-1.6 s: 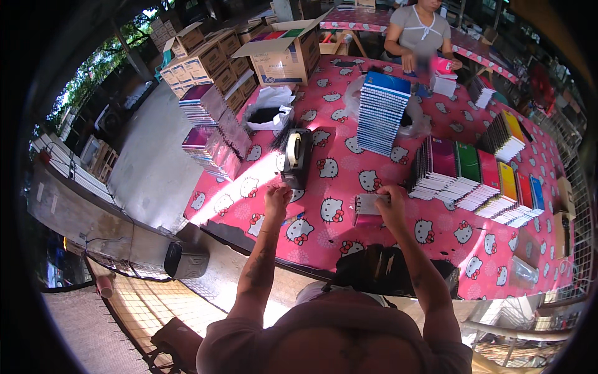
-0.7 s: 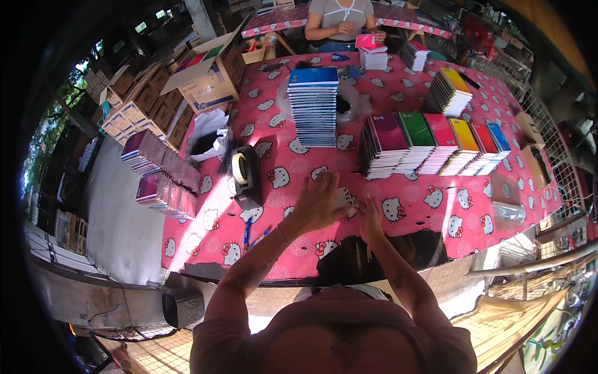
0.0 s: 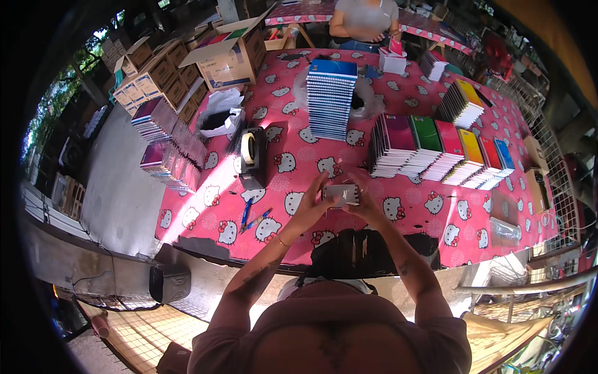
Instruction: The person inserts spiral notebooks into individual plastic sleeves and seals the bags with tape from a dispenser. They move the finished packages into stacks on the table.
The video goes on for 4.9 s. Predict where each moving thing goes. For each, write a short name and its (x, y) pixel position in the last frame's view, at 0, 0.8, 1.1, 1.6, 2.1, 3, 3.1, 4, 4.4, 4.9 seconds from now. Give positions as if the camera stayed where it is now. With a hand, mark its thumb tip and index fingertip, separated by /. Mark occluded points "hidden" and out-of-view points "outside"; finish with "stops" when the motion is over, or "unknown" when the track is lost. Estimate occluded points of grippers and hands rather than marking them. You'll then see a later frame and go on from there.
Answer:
left hand: (337, 198)/(325, 172) (244, 184)/(246, 188) (249, 171)/(250, 177) (308, 190)/(314, 180) (332, 189)/(337, 184) (328, 206)/(337, 190) (329, 207)/(338, 193) (339, 188)/(336, 175) (250, 171)/(246, 171) (266, 163)/(264, 166)
right hand: (343, 205)/(347, 177) (320, 204)/(324, 189) (325, 204)/(329, 190) (322, 205)/(327, 191) (347, 221)/(350, 197) (348, 207)/(343, 190) (348, 208)/(343, 192) (348, 193)/(352, 179) stops

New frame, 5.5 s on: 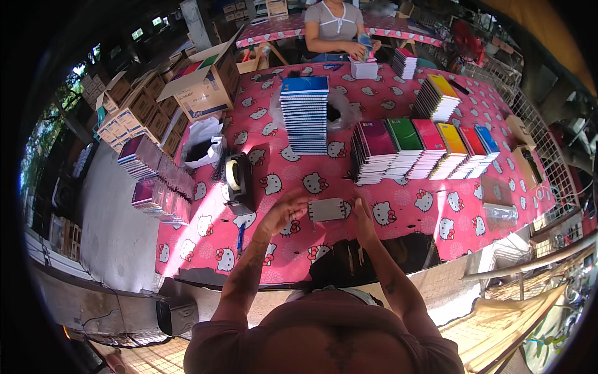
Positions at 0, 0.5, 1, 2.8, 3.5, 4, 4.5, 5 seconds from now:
plastic-wrapped pack of notebooks with purple cover: (328, 209) (139, 189) (138, 182) stops
stack of clear plastic sheets: (498, 204) (498, 204) (498, 204) (327, 212) (320, 213) (325, 212) (320, 224) (319, 215)
pen with blue cap: (253, 243) (253, 243) (253, 243) (253, 243) (253, 243) (253, 243) (253, 243) (270, 248)
left hand: (306, 204)/(308, 195) (133, 200)/(131, 213) (172, 191)/(166, 193) (278, 211)/(269, 199) (277, 210)/(270, 199) (330, 235)/(324, 215) (322, 225)/(317, 218) (277, 239)/(264, 229)
right hand: (352, 201)/(348, 192) (322, 219)/(320, 213) (369, 225)/(369, 218) unknown

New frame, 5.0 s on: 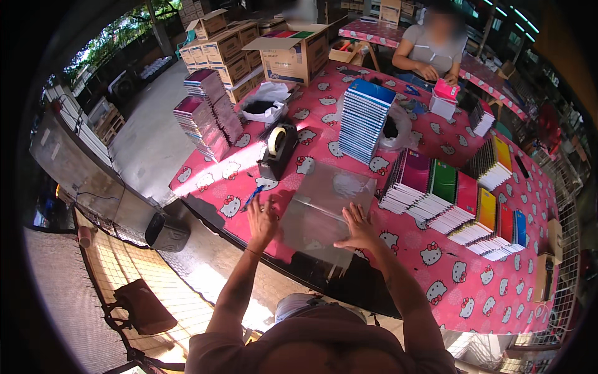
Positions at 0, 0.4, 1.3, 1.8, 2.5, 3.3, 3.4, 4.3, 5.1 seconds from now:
bundle of assorted spiral notebooks: hidden hidden (518, 233) (449, 286) (444, 282) (447, 283) (440, 282) (446, 281) (451, 273)
blue utility cutter: (253, 196) (281, 209) (283, 214) stops
pen with blue cap: (272, 218) (283, 227) stops
left hand: (283, 215)/(276, 199) (278, 231)/(284, 222) (484, 253)/(495, 241) (473, 267)/(471, 264) (456, 231)/(461, 220) (452, 263)/(453, 250) (447, 268)/(441, 262) (431, 245)/(444, 229) (442, 290)/(453, 277)
right hand: (335, 246)/(344, 210) (331, 239)/(340, 207) (514, 256)/(520, 245) (461, 283)/(466, 274) (461, 272)/(462, 267) (442, 291)/(447, 279) (469, 271)/(477, 256) (471, 253)/(475, 246) (458, 277)/(463, 281)

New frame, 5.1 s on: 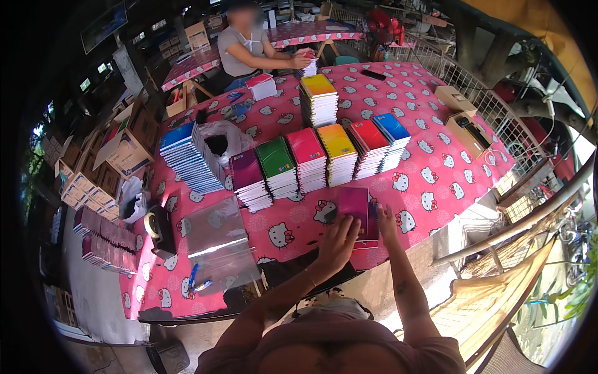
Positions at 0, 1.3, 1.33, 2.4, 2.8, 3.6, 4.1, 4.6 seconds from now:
bundle of assorted spiral notebooks: (355, 213) (295, 244) (295, 245) (299, 256) (282, 275) (218, 244) stops
left hand: (352, 234)/(351, 218) (296, 264)/(276, 228) (295, 264)/(276, 227) (309, 272)/(287, 231) (285, 291)/(272, 265) (202, 260)/(196, 251) (203, 252)/(204, 248) (212, 276)/(208, 266)
right hand: (374, 207)/(386, 204) (296, 263)/(316, 221) (297, 262)/(318, 220) (294, 269)/(302, 238) (306, 260)/(289, 253) (225, 236)/(228, 233) (232, 232)/(240, 227) (250, 264)/(247, 246)

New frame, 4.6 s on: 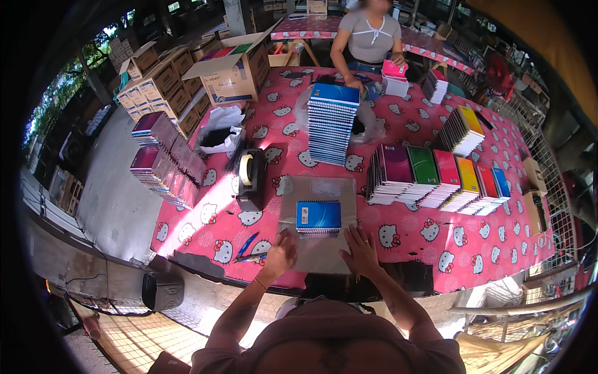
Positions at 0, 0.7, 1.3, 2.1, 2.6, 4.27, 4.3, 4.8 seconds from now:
single clear plastic sheet: (318, 225) (318, 225) (320, 234) (321, 217) (327, 215) (323, 213) stops
left hand: (292, 246)/(293, 234) (298, 223)/(297, 219) (288, 264)/(291, 261) (285, 216)/(284, 219) (317, 192)/(314, 190) (318, 186)/(324, 180) (318, 185)/(324, 179) (318, 204)/(319, 199)
right hand: (343, 249)/(347, 231) (339, 226)/(338, 223) (336, 267)/(334, 263) (310, 250)/(312, 232) (304, 248)/(307, 227) stops

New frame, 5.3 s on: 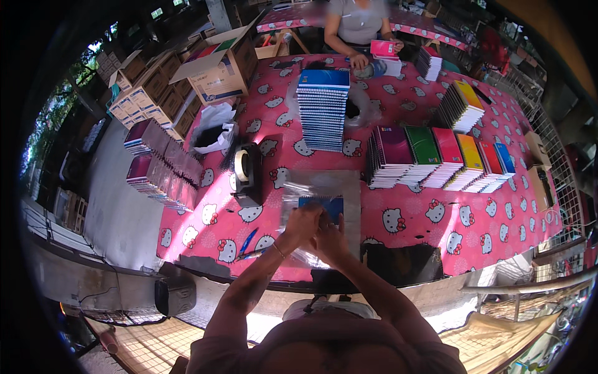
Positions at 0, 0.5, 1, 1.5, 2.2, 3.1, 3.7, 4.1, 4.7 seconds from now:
single clear plastic sheet: (318, 210) (321, 209) (320, 211) (318, 211) (323, 212) (325, 215) (311, 221) (307, 223) (313, 222)
left hand: (317, 220)/(319, 216) (318, 217)/(322, 206) (310, 248)/(298, 228) (240, 188)/(239, 189) (319, 204)/(313, 203) (303, 221)/(302, 198) (244, 201)/(243, 200) (237, 204)/(237, 204) (302, 211)/(306, 205)
right hand: (312, 241)/(315, 220) (341, 217)/(337, 200) (327, 229)/(327, 213) (328, 229)/(328, 213) (327, 229)/(327, 214) (344, 185)/(340, 193) (324, 217)/(323, 209) (315, 221)/(314, 209) (316, 225)/(318, 207)

